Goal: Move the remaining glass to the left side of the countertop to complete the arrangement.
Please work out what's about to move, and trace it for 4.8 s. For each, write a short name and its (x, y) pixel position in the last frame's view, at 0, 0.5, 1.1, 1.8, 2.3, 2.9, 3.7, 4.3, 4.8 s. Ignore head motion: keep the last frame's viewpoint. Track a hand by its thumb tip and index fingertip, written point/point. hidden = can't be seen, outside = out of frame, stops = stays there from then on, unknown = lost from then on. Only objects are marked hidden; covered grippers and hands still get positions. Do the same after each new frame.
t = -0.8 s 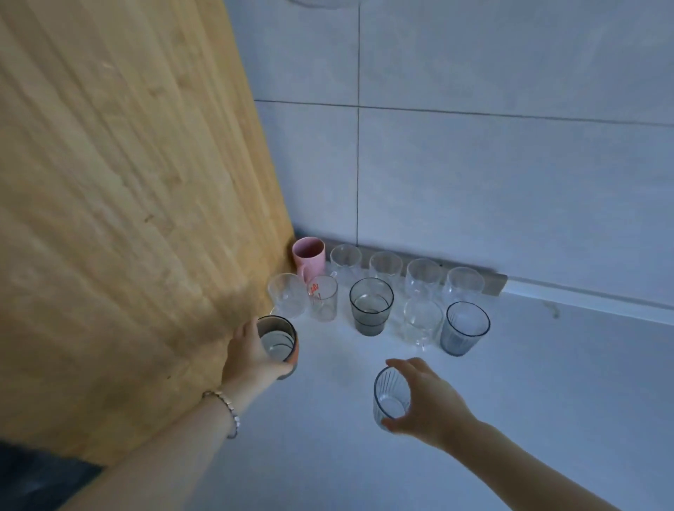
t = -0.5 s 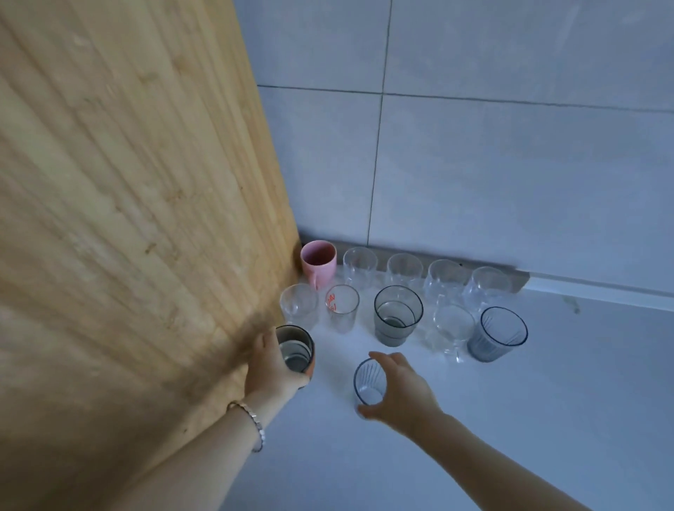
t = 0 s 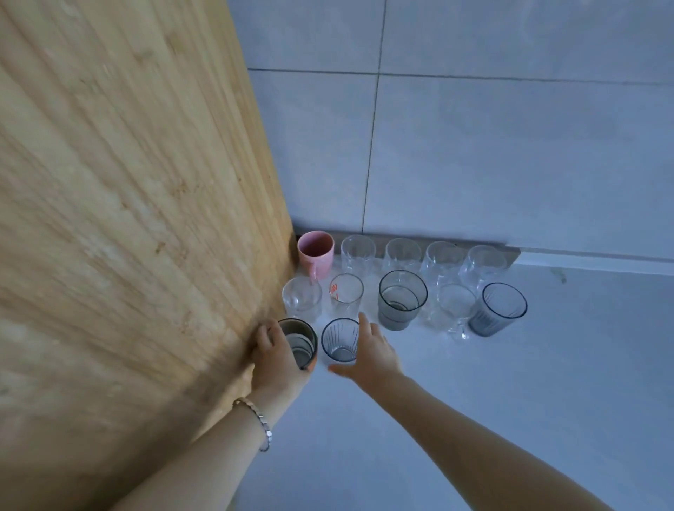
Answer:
dark glass with orange band: (298, 343) (287, 352) stops
tall clear glass mug: hidden hidden hidden hidden hidden hidden outside (488, 460) (406, 358)
short clear glass mug: hidden hidden hidden hidden hidden hidden outside (673, 487) (516, 397)
left hand: (318, 357)/(273, 319) (553, 427)/(538, 404) outside unknown
right hand: (330, 367)/(360, 311) (596, 472)/(588, 445) unknown

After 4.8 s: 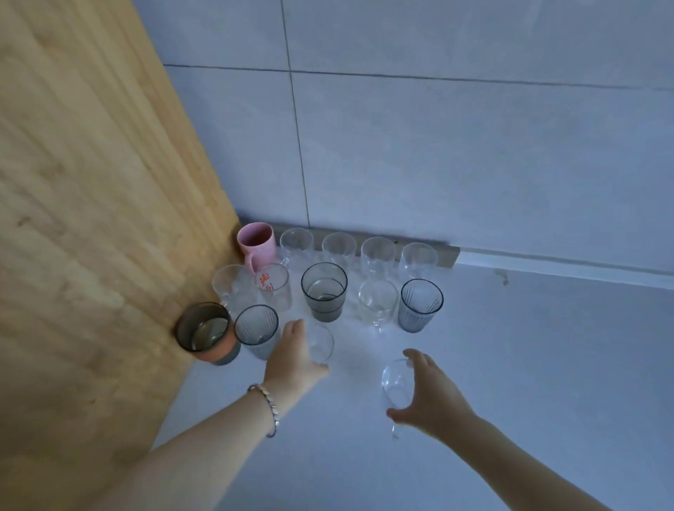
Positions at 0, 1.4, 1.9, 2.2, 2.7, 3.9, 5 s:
tall clear glass mug: (316, 345) (312, 330) hidden hidden hidden hidden (312, 340)
short clear glass mug: (399, 386) (360, 355) stops
left hand: (327, 364)/(306, 326) (360, 374)/(357, 348) outside unknown
right hand: (383, 409)/(402, 345) (403, 428)/(415, 399) outside unknown

